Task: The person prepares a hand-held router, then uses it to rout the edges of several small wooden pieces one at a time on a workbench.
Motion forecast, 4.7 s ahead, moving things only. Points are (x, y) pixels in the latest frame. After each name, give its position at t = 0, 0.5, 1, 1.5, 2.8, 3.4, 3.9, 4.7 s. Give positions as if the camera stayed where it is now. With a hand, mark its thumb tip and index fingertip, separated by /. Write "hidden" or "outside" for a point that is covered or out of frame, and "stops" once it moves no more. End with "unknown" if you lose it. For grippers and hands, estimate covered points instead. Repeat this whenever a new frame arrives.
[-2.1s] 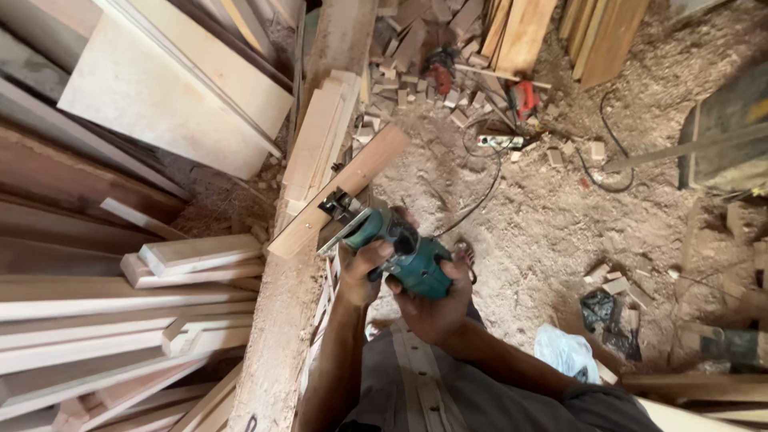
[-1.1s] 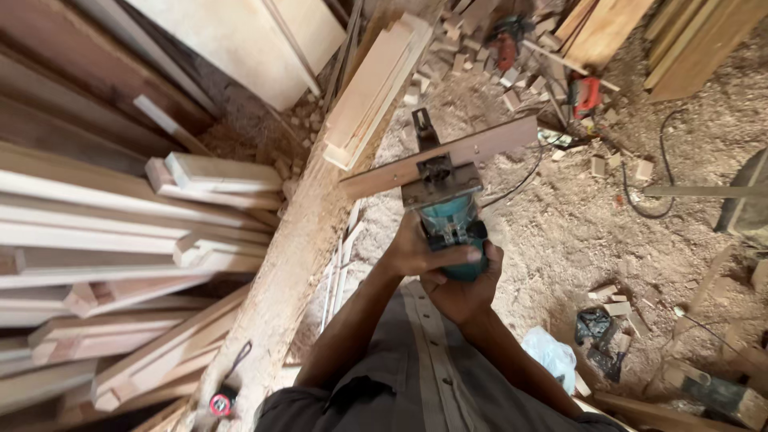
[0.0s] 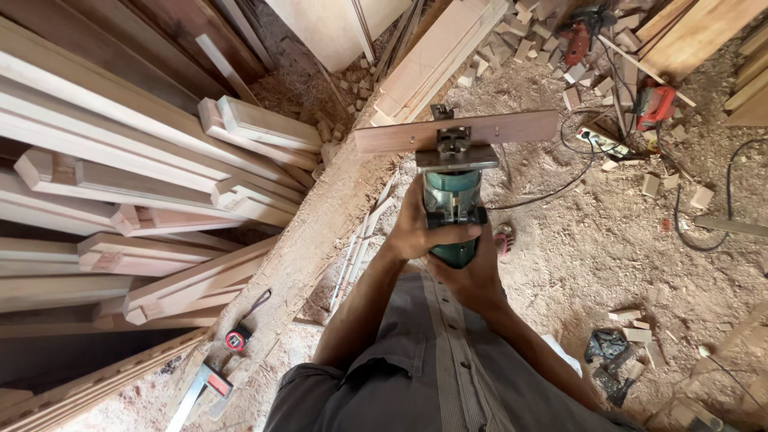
teal hand-held router with wooden fence: (452, 192) (464, 208) (450, 220) (444, 214) (442, 221) (445, 208) (512, 177) (567, 126)
left hand: (473, 234)/(459, 175) (482, 252)/(470, 176) (460, 266)/(456, 201) (456, 260)/(455, 199) (460, 259)/(436, 184) (458, 244)/(444, 190) (521, 206)/(504, 160) (601, 141)/(567, 113)
right hand: (427, 257)/(455, 208) (433, 275)/(458, 245) (428, 286)/(434, 248) (423, 283)/(441, 222) (428, 221)/(443, 191) (446, 225)/(473, 195) (519, 181)/(538, 150) (606, 209)/(607, 201)

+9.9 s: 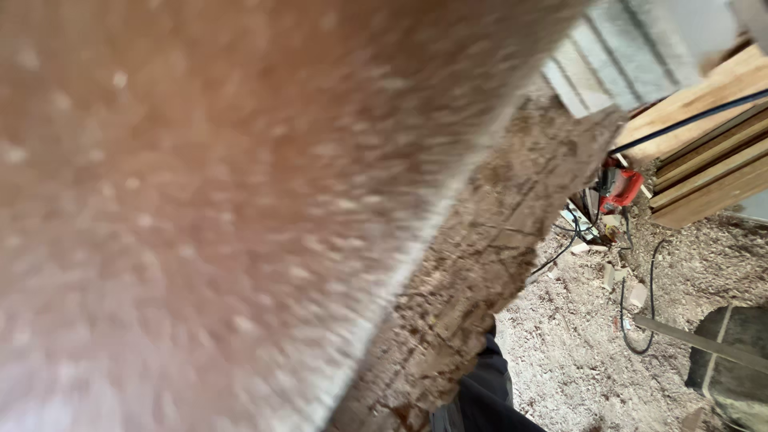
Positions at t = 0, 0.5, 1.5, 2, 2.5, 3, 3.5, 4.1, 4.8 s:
teal hand-held router with wooden fence: hidden outside (593, 247) (551, 241) (513, 270) (767, 255) hidden hidden hidden

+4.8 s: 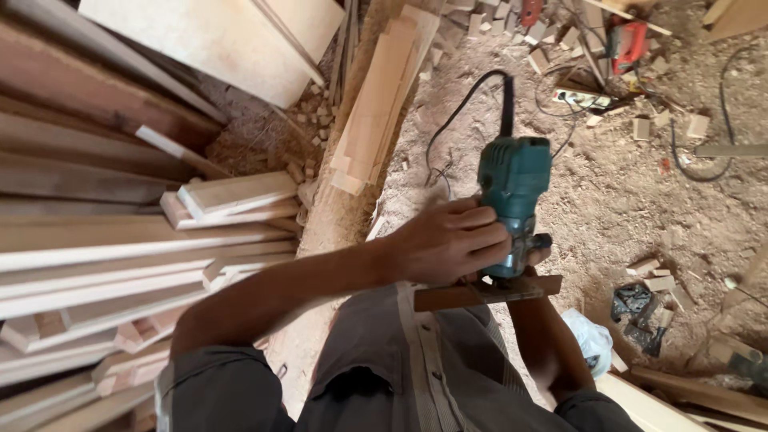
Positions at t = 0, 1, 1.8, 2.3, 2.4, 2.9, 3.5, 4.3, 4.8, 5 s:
teal hand-held router with wooden fence: (510, 216) (610, 128) (614, 170) (581, 110) (554, 97) (494, 35) outside outside (520, 81) (602, 87)
short pale wooden piece with tenon ends: (370, 98) (321, 226) (325, 298) stops
long pale wooden plank with tenon ends: (385, 103) (385, 103) (385, 95) (401, 45) (401, 41) (401, 41) (407, 55) (401, 55) (397, 56) (403, 25)
left hand: (502, 255)/(507, 249) (324, 262)/(292, 232) (379, 153)/(354, 113) (409, 97)/(381, 55) (430, 74)/(398, 27) (483, 20)/outside outside (417, 7)/outside (406, 80)/(381, 36) (394, 66)/(385, 25)
right hand: (517, 239)/(486, 197) (572, 143)/(570, 109) (539, 142)/(594, 116) (540, 93)/(573, 68) (528, 82)/(561, 58) (483, 50)/(498, 30) outside outside (523, 79)/(522, 71) (614, 90)/(604, 67)

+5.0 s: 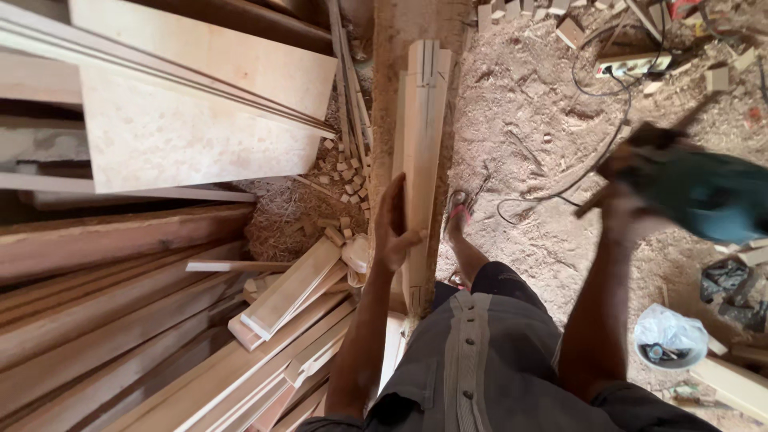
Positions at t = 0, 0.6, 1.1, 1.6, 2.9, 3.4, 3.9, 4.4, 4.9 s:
teal hand-held router with wooden fence: (684, 186) outside (711, 253) (661, 213) hidden hidden hidden outside (467, 195)
short pale wooden piece with tenon ends: (394, 348) (394, 348) (394, 348) (394, 348) (393, 306) (418, 289) (432, 262) (435, 254) (432, 268)
long pale wooden plank with tenon ends: (420, 168) (412, 178) (411, 199) stops
left hand: (425, 232)/(401, 174) (438, 214)/(396, 176) (658, 338)/(681, 321) (606, 287)/(599, 251) (412, 379)/(374, 373) (464, 392)/(439, 357) (464, 345)/(439, 319) (460, 348)/(427, 307) (452, 373)/(417, 330)
right hand: (702, 192)/(682, 157) (764, 167)/outside (643, 206)/(725, 158) (619, 173)/(720, 114) unknown

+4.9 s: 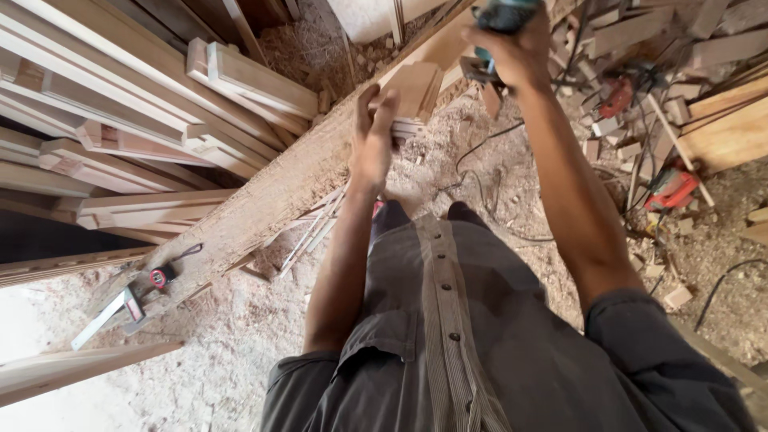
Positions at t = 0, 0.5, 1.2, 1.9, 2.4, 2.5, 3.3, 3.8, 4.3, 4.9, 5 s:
teal hand-held router with wooden fence: (502, 24) (461, 30) (461, 30) (456, 28) (530, 35) (538, 42) (478, 129) (485, 136) (471, 140) (458, 139) (458, 141)
short pale wooden piece with tenon ends: (410, 96) (410, 94) (411, 89) (414, 88) (413, 79) stops
left hand: (385, 98)/(376, 86) (388, 95)/(386, 98) (393, 81)/(388, 86) (398, 89)/(389, 86) (376, 124)/(366, 106) (378, 120)/(364, 101) (485, 165)/(470, 138) (485, 171)/(485, 132) (476, 180)/(476, 135) (467, 170)/(466, 124) (467, 171)/(466, 128)
right hand: (467, 32)/(493, 10) (432, 47)/(466, 23) (432, 44)/(455, 25) (428, 43)/(466, 18) (495, 47)/(504, 41) (514, 55)/(513, 55) (620, 94)/(612, 104) (498, 144)/(492, 181) (481, 163)/(489, 166) (473, 157)/(480, 156) (475, 163)/(480, 156)

